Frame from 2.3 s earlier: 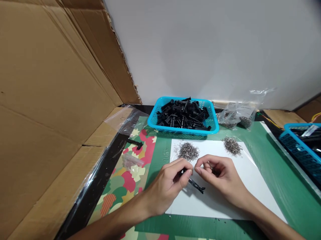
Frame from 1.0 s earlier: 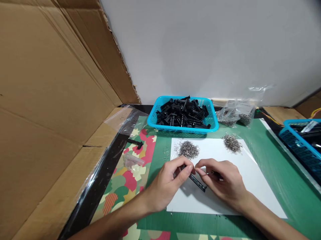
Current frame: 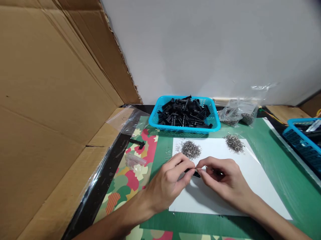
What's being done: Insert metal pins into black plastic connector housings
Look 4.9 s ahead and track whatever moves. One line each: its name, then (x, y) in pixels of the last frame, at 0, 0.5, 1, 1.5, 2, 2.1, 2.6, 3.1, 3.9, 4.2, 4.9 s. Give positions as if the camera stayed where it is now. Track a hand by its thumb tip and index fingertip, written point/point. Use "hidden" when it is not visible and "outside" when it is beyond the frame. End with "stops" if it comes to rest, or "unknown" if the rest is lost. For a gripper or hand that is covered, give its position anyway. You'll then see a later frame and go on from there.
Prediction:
black plastic connector housing: (194, 173) (194, 172) (191, 171) (193, 156) (198, 161) (198, 162) (200, 163) (201, 167) (206, 175) (203, 179) (202, 178)
left hand: (192, 171)/(197, 173) (193, 171)/(198, 173) (196, 174)/(194, 173) (193, 166)/(195, 153) (196, 176)/(196, 153) (196, 176)/(196, 153) (196, 173)/(199, 156) (192, 164)/(202, 160) (199, 180)/(199, 177) (202, 182)/(200, 182) (201, 181)/(203, 182)
right hand: (200, 171)/(198, 175) (201, 170)/(196, 172) (200, 169)/(204, 177) (203, 173)/(206, 181) (205, 177)/(205, 184) (204, 177)/(205, 185) (204, 178)/(200, 181) (206, 171)/(201, 172) (222, 157)/(206, 163) (203, 155)/(209, 180) (200, 156)/(208, 182)

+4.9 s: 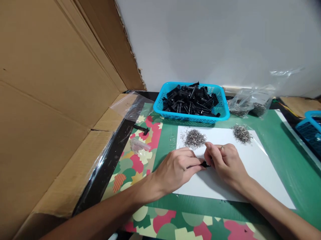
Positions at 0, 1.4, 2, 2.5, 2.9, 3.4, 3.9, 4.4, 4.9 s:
black plastic connector housing: (205, 165) (195, 151) (195, 153) (201, 148) (202, 149) (204, 148) (202, 149) (202, 155) (203, 157)
left hand: (204, 167)/(206, 168) (194, 150)/(194, 147) (194, 154)/(195, 150) (198, 157)/(199, 157) (197, 158)/(198, 157) (199, 163)/(205, 163) (198, 159)/(200, 165) (200, 160)/(204, 151) (203, 165)/(207, 157)
right hand: (206, 142)/(212, 168) (235, 137)/(234, 140) (234, 143)/(235, 146) (229, 150)/(228, 154) (228, 152)/(230, 154) (217, 160)/(220, 164) (202, 160)/(202, 162) (215, 151)/(222, 158) (214, 155)/(215, 160)

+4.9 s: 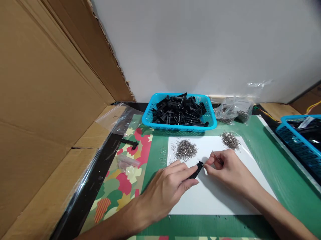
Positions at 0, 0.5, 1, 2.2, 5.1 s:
black plastic connector housing: (196, 171) (197, 170) (197, 170) (205, 178) hidden
left hand: (196, 181)/(200, 170) (195, 179)/(200, 172) (196, 177)/(201, 169) (200, 185)/(207, 177) (181, 112)/(182, 110)
right hand: (207, 167)/(209, 172) (204, 165)/(211, 174) (220, 147)/(210, 159) (216, 151)/(214, 175) unknown

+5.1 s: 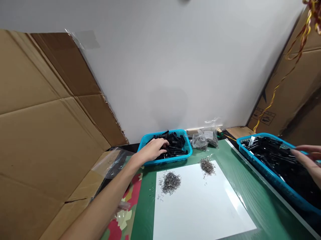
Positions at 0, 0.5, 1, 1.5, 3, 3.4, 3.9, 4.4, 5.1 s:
black plastic connector housing: hidden hidden (176, 209) (174, 205) (169, 198) (169, 202) (166, 196) (167, 198) (183, 201)
left hand: (168, 150)/(169, 148) (159, 139)/(157, 144) (181, 195)/(179, 186) (173, 186)/(175, 190) (176, 200)/(179, 202) (178, 208)/(179, 210) (178, 194)/(176, 203) (178, 196)/(179, 200) (184, 209)/(190, 202)

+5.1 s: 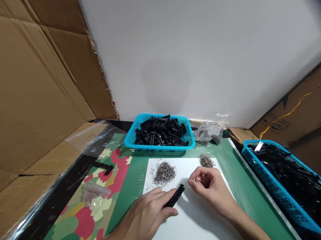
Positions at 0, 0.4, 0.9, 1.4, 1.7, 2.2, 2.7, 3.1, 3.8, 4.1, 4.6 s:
black plastic connector housing: (175, 197) (176, 199) (177, 199) (178, 200) (178, 200) (178, 199) (181, 204) (184, 206) (184, 208) (185, 208) (176, 188)
thin metal pin-pushing tool: hidden hidden hidden hidden hidden hidden (207, 191) (195, 197) (193, 198) (200, 189) hidden
left hand: (175, 207)/(183, 199) (173, 210)/(182, 205) (176, 208)/(182, 203) (178, 210)/(181, 207) (180, 212)/(181, 206) (179, 211)/(179, 208) (182, 216)/(184, 206) (185, 220)/(184, 210) (185, 217)/(184, 210) (186, 220)/(187, 204) (174, 209)/(183, 208)
right hand: (188, 181)/(192, 187) (188, 193)/(189, 197) (189, 191)/(191, 198) (188, 191)/(191, 198) (188, 192)/(191, 199) (188, 192)/(188, 199) (213, 175)/(197, 194) (196, 170)/(199, 202) (191, 172)/(198, 207) (205, 166)/(196, 193) (181, 165)/(189, 181)

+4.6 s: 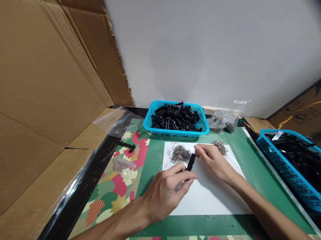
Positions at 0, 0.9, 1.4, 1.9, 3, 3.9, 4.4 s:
black plastic connector housing: (191, 163) (179, 152) (180, 153) (179, 152) (179, 152) stops
small metal pin: hidden hidden hidden (192, 149) (187, 156) (185, 159) (186, 163)
left hand: (190, 179)/(197, 179) (184, 162)/(187, 167) (185, 163)/(187, 169) (184, 162)/(186, 167) (186, 166)/(189, 158) (189, 161)/(186, 167) (185, 166)/(185, 171)
right hand: (195, 145)/(201, 159) (194, 150)/(192, 152) (194, 154)/(194, 156) (196, 148)/(194, 151) (190, 157)/(189, 161) (187, 160)/(184, 163) (189, 164)/(186, 168)

